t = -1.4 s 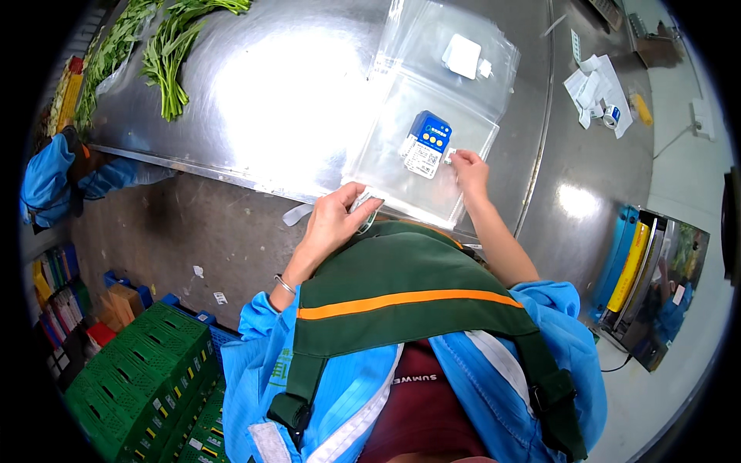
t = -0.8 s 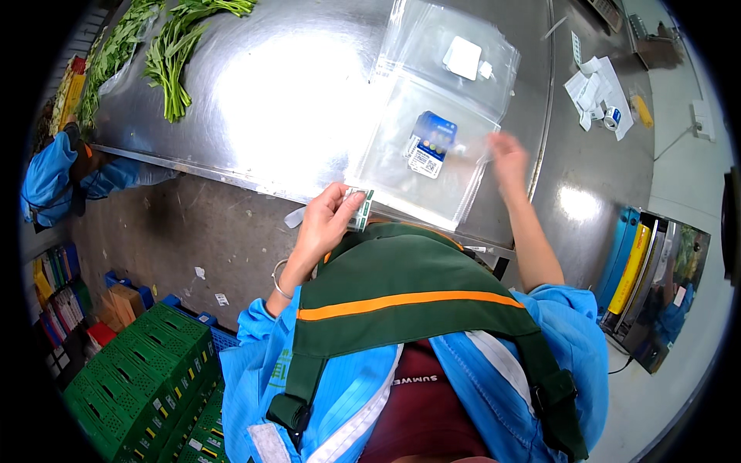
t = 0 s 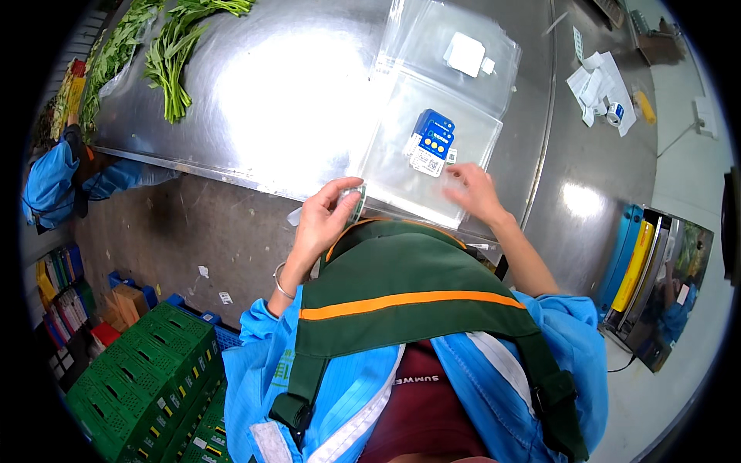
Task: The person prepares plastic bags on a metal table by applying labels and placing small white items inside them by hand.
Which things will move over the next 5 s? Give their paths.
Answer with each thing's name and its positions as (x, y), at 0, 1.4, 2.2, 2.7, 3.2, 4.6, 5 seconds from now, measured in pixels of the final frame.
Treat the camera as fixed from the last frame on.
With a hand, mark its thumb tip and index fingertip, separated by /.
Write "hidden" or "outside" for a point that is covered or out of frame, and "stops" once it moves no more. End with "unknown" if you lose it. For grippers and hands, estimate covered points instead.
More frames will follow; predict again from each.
strip of green and white stickers: (357, 204) (367, 202) (367, 205) (362, 206) (370, 221) (380, 216) (363, 213)
clear plastic bag with blue label: hidden (430, 145) (456, 53) hidden hidden hidden hidden
clear plastic bag with blue label: hidden hidden (430, 149) (429, 149) (456, 54) hidden hidden
left hand: (358, 199)/(355, 183) (367, 198)/(368, 180) (363, 199)/(360, 177) (358, 194)/(357, 190) (381, 212)/(369, 200) (387, 204)/(366, 203) (368, 200)/(363, 184)
right hand: (449, 190)/(454, 172) (450, 204)/(449, 192) (454, 158)/(465, 149) (457, 179)/(459, 185) (440, 144)/(439, 144) (414, 177)/(416, 170) (448, 154)/(461, 142)

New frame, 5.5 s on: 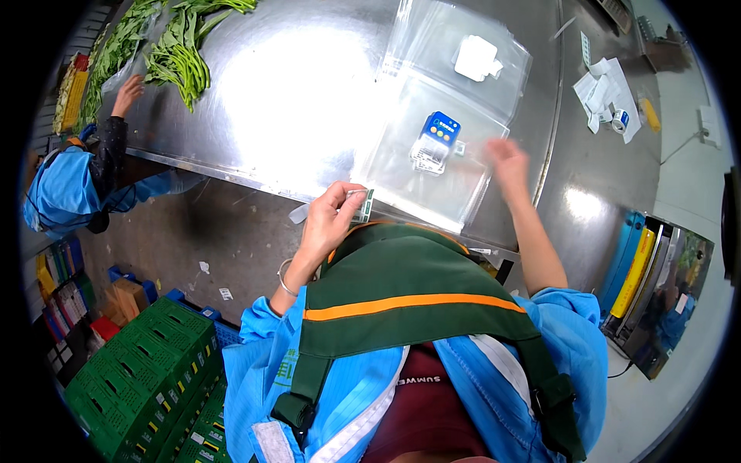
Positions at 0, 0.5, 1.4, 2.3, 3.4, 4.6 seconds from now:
strip of green and white stickers: (364, 206) (372, 218) (368, 204) (360, 210) (380, 224) (365, 206)
clear plastic bag with blue label: (433, 148) (466, 60) hidden hidden hidden hidden
clear plastic bag with blue label: hidden (432, 148) (435, 149) (463, 59) hidden hidden
left hand: (363, 196)/(361, 194) (377, 208)/(367, 200) (366, 191)/(362, 196) (363, 198)/(362, 186) (386, 208)/(365, 211) (362, 197)/(361, 197)
right hand: (499, 148)/(498, 145) (457, 145)/(459, 143) (462, 194)/(464, 191) (461, 166)/(470, 153) (422, 170)/(420, 169) (476, 163)/(472, 163)

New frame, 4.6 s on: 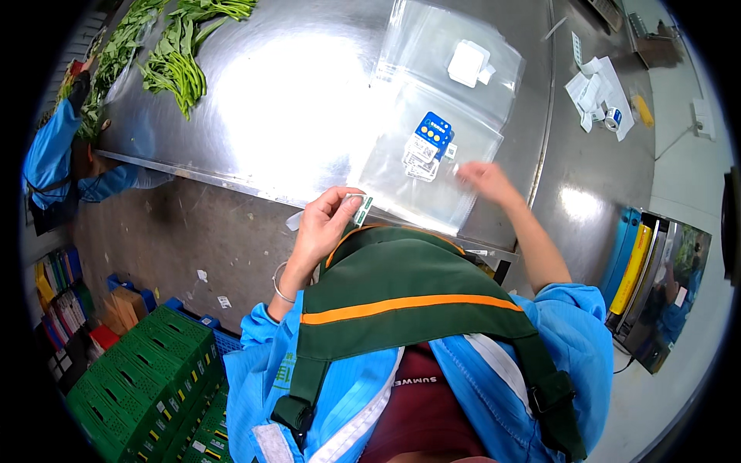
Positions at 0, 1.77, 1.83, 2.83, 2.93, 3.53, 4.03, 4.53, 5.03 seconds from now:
strip of green and white stickers: (361, 210) (370, 228) (366, 228) (369, 216) (370, 216) (378, 222) (357, 211) stops
clear plastic bag with blue label: hidden (427, 153) (427, 153) (461, 109) (459, 104) (446, 91) stops
left hand: (358, 200)/(357, 201) (379, 212)/(363, 215) (374, 214)/(360, 216) (368, 202)/(362, 205) (372, 204)/(367, 201) (384, 217)/(367, 212) (358, 203)/(353, 191) (364, 204)/(362, 191) (358, 199)/(360, 196)
right hand: (470, 165)/(466, 165) (417, 178)/(416, 171) (449, 146)/(448, 146) (500, 123)/(496, 121) (476, 135)/(473, 134) (418, 166)/(416, 165) (455, 168)/(468, 158) (449, 157)/(458, 159) (457, 190)/(455, 187)

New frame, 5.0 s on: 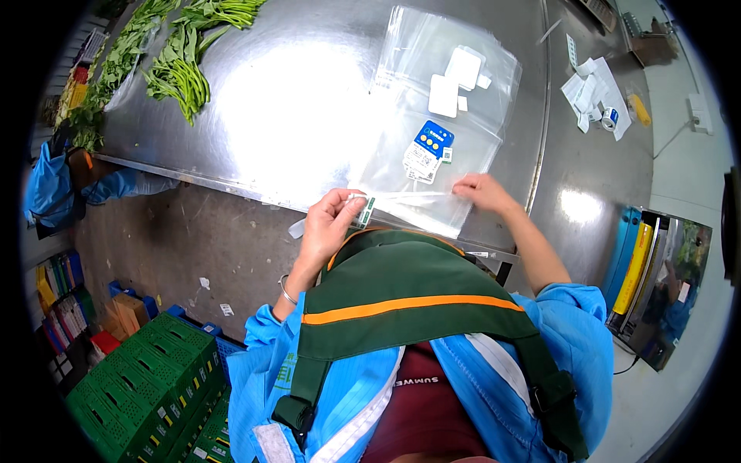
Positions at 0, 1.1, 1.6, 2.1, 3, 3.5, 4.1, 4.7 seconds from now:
strip of green and white stickers: (364, 211) (359, 221) (360, 219) (369, 227) (364, 218) (370, 226) (363, 214) (364, 225)
clear plastic bag with blue label: (427, 154) (456, 69) hidden hidden hidden hidden hidden hidden
clear plastic bag with blue label: hidden (429, 157) (465, 111) (450, 88) hidden hidden hidden hidden
clear plastic bag with blue label: hidden hidden (428, 157) (428, 157) (485, 99) (461, 72) hidden hidden
clear plastic bag with blue label: hidden hidden hidden hidden (429, 157) (429, 157) (428, 156) (480, 111)
left hand: (360, 201)/(362, 198) (364, 206)/(359, 190) (362, 204)/(361, 206) (380, 216)/(367, 212) (364, 207)/(356, 211) (377, 212)/(367, 205) (362, 206)/(365, 199) (367, 211)/(357, 217)
right hand: (456, 193)/(455, 191) (453, 169)/(462, 155) (521, 122)/(520, 120) (457, 153)/(458, 153) (545, 119)/(546, 116) (449, 159)/(450, 162) (458, 190)/(458, 188) (534, 126)/(534, 124)

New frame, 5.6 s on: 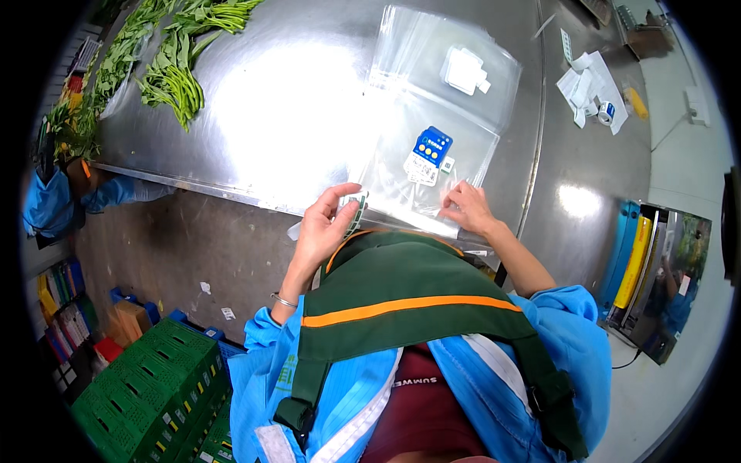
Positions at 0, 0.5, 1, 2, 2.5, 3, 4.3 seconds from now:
strip of green and white stickers: (355, 213) (373, 221) (365, 213) (365, 224) (365, 230) (353, 223) (362, 221)
clear plastic bag with blue label: (426, 160) (464, 69) hidden hidden hidden hidden hidden
clear plastic bag with blue label: hidden hidden hidden (426, 157) (426, 157) (426, 152) (458, 75)
left hand: (356, 206)/(356, 192) (380, 212)/(367, 213) (379, 211)/(371, 199) (395, 222)/(386, 215) (368, 219)/(364, 202) (352, 207)/(355, 204) (361, 213)/(362, 204)
right hand: (446, 211)/(447, 200) (462, 143)/(461, 132) (459, 169)/(467, 150) (404, 197)/(407, 193) (444, 165)/(454, 151) (452, 186)/(450, 186) (443, 217)/(445, 210)

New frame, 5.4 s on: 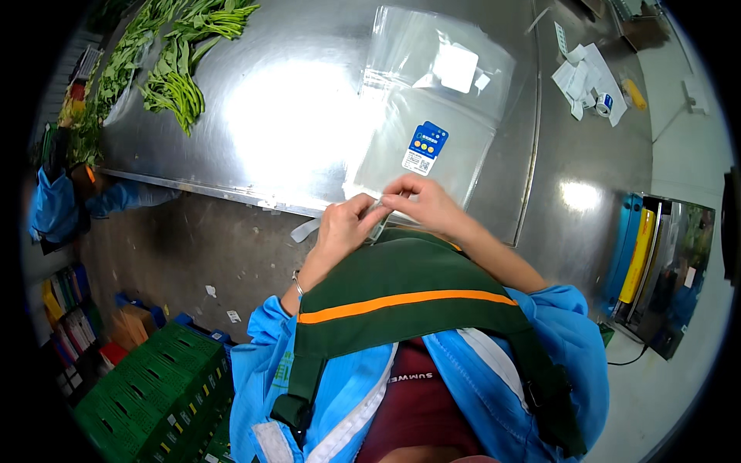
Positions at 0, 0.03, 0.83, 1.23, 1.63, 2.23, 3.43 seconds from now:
strip of green and white stickers: (379, 219) (379, 218) (361, 215) (379, 221) (351, 208) (351, 214) (495, 171)
clear plastic bag with blue label: (421, 152) (421, 152) (423, 152) (464, 87) (464, 87) hidden hidden
clear plastic bag with blue label: hidden hidden hidden (426, 149) (426, 149) (467, 91) (531, 78)
left hand: (381, 211)/(364, 213) (383, 211)/(367, 212) (361, 200)/(364, 204) (384, 210)/(371, 209) (351, 188)/(355, 177) (355, 197)/(361, 196) (498, 182)/(494, 126)
right hand: (419, 173)/(421, 168) (388, 201)/(392, 197) (445, 191)/(446, 189) (392, 193)/(393, 182) (454, 160)/(465, 149) (509, 91)/(511, 89) (504, 182)/(481, 167)

